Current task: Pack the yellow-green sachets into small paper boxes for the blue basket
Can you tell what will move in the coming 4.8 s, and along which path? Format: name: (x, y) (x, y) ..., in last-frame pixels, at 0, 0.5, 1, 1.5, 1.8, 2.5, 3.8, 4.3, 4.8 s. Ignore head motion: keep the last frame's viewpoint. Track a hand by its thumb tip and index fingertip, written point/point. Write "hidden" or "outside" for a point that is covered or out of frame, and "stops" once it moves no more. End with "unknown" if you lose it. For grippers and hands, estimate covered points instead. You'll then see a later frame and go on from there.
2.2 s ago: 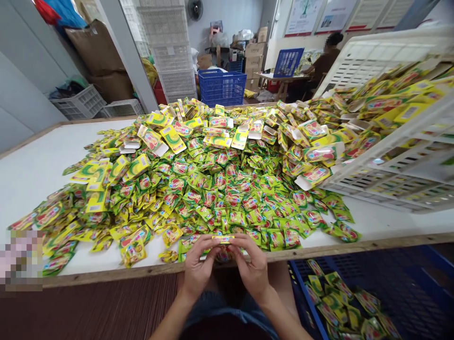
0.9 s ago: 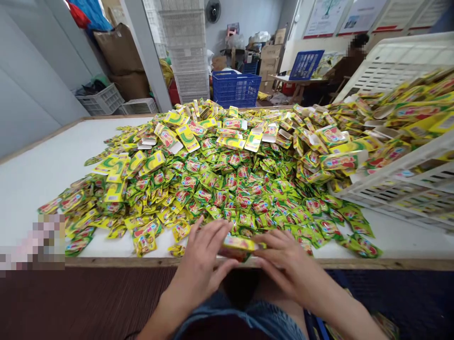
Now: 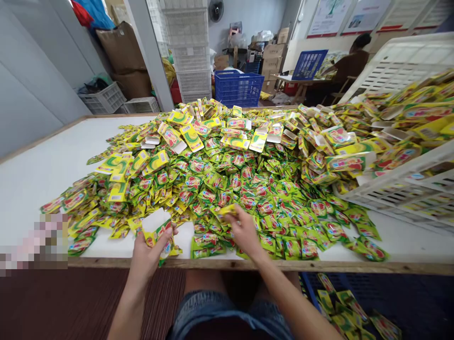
yellow-green paper box: (159, 231) (222, 239) (225, 239) (229, 234) (241, 238) (243, 242) (246, 242) (245, 246) (241, 247)
yellow sachet: (228, 211) (261, 222) (258, 222) (260, 222) (263, 222) (260, 229) hidden hidden hidden
left hand: (172, 230)/(169, 223) (233, 242)/(230, 233) (236, 242)/(230, 231) (239, 237)/(235, 228) (251, 242)/(244, 230) (252, 249)/(246, 237) (249, 248)/(236, 227) (236, 246)/(234, 235) (234, 245)/(236, 239)
right hand: (226, 216)/(223, 217) (257, 218)/(259, 224) (255, 219)/(261, 230) (257, 221)/(256, 219) (261, 222)/(264, 211) (259, 236)/(256, 228) (258, 246)/(252, 237) (256, 249)/(248, 242) (252, 246)/(243, 240)

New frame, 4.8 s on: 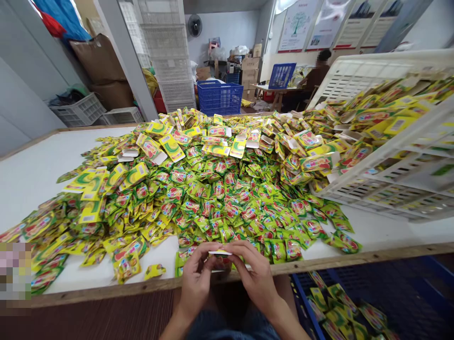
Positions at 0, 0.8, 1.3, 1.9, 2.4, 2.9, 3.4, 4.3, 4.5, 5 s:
yellow-green paper box: (238, 146) (238, 146) (238, 146) (238, 146) (253, 139) (187, 265) (98, 264) (194, 275) (201, 275) (221, 273)
yellow sachet: (155, 272) (155, 272) (155, 272) (155, 272) (155, 272) (155, 272) (151, 272) (218, 259) (221, 257) (239, 248)
left hand: (216, 257)/(219, 251) (216, 266)/(217, 257) (216, 266)/(220, 262) (215, 259)/(220, 255) (193, 261)/(195, 254) (201, 269)/(202, 257) (114, 255)/(116, 236) (202, 271)/(208, 260) (209, 276)/(211, 266) (230, 279)/(230, 265)
right hand: (234, 256)/(224, 251) (229, 267)/(226, 259) (232, 268)/(225, 263) (306, 237)/(298, 227) (246, 160)/(245, 151) (201, 249)/(191, 244) (147, 273)/(154, 271) (214, 269)/(208, 243) (221, 271)/(210, 253) (242, 237)/(240, 246)

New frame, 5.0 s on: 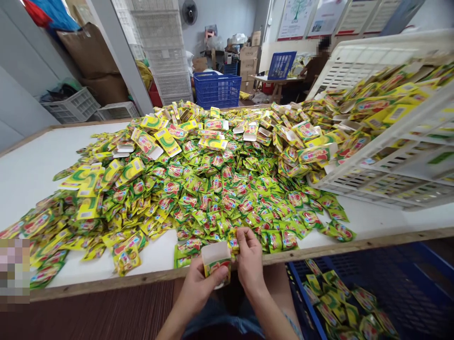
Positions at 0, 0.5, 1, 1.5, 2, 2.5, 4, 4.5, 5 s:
yellow-green paper box: (217, 263) (217, 266) (215, 258) (219, 257) (224, 254) (227, 248) (223, 247) hidden hidden
yellow-green paper box: (317, 154) (317, 154) (317, 154) (317, 154) (317, 154) (317, 154) (317, 154) (316, 155) (217, 247)
yellow sachet: (235, 240) (247, 242) (261, 224) (260, 231) hidden hidden hidden hidden hidden
left hand: (226, 269)/(227, 256) (223, 265)/(224, 252) (224, 256)/(226, 243) (233, 255)/(231, 250) (240, 260)/(235, 249) (240, 255)/(234, 239) (218, 252)/(222, 247) (212, 249)/(215, 245) (199, 238)/(218, 235)
right hand: (238, 229)/(236, 238) (245, 240)/(244, 242) (254, 224)/(255, 225) (253, 233)/(253, 230) (235, 242)/(224, 245) (231, 252)/(227, 251) (233, 250)/(225, 248) (298, 178)/(297, 168) (236, 248)/(219, 247)

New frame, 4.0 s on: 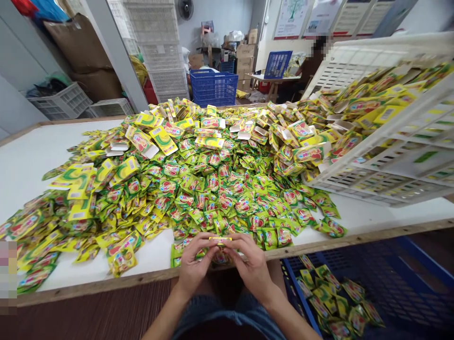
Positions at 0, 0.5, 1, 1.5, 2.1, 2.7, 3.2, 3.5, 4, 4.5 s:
yellow-green paper box: (312, 153) (311, 155) (207, 251) (107, 261) (169, 257) (196, 257) stops
yellow sachet: hidden hidden hidden (167, 225) (195, 236) (256, 234) (249, 235) (235, 243) stops
left hand: (215, 251)/(219, 246) (209, 249)/(212, 245) (196, 238)/(215, 235) (105, 246)/(115, 228) (180, 242)/(182, 233) (206, 248)/(206, 243) (207, 247)/(207, 241) (205, 248)/(206, 242) (208, 247)/(210, 240) (208, 247)/(211, 239)
right hand: (230, 250)/(222, 247) (293, 178)/(292, 168) (233, 247)/(216, 247) (162, 243)/(158, 238) (199, 235)/(202, 226) (256, 235)/(259, 239) (249, 237)/(247, 231) (237, 243)/(237, 243) stops

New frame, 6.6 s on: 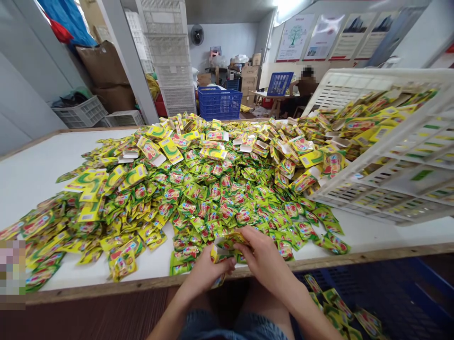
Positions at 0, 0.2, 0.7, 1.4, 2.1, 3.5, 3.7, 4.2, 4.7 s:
left hand: (238, 259)/(230, 256) (238, 258)/(231, 257) (238, 258)/(233, 257) (235, 260)/(233, 251) (229, 262)/(228, 246) (209, 256)/(211, 251) (209, 257)/(212, 251) (211, 261)/(215, 252) (212, 258)/(215, 254)
right hand: (241, 242)/(234, 242) (241, 242)/(240, 244) (242, 246)/(230, 240) (238, 252)/(225, 252) (217, 261)/(215, 258) (227, 253)/(227, 238) (226, 252)/(221, 241) (222, 261)/(219, 252) (222, 256)/(219, 254)

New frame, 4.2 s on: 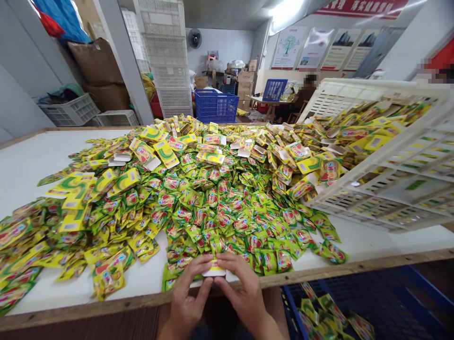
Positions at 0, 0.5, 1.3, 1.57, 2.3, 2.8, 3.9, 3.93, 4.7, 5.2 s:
yellow-green paper box: (214, 269) (215, 271) (222, 267) (280, 285) hidden hidden hidden hidden hidden hidden
yellow-green paper box: (303, 185) (303, 185) (303, 185) (303, 185) (301, 183) (148, 256) (144, 258) (148, 258) (185, 265) (192, 268)
bunch of yellow sachets: hidden hidden hidden hidden hidden hidden (215, 189) (220, 192) (228, 198) (228, 198)
left hand: (209, 277)/(213, 267) (209, 274)/(213, 270) (215, 273)/(222, 267) (229, 283)/(232, 266) (196, 275)/(201, 268) (165, 256)/(165, 251) (162, 256)/(161, 250) (164, 257)/(163, 251) (196, 267)/(194, 253) (201, 270)/(198, 256)
right hand: (220, 278)/(218, 268) (221, 271)/(217, 269) (231, 280)/(227, 263) (294, 294)/(286, 271) (289, 185)/(289, 189) (177, 245)/(161, 229) (224, 188)/(223, 182) (228, 189)/(228, 183) (246, 244)/(243, 232) (241, 248)/(243, 243)

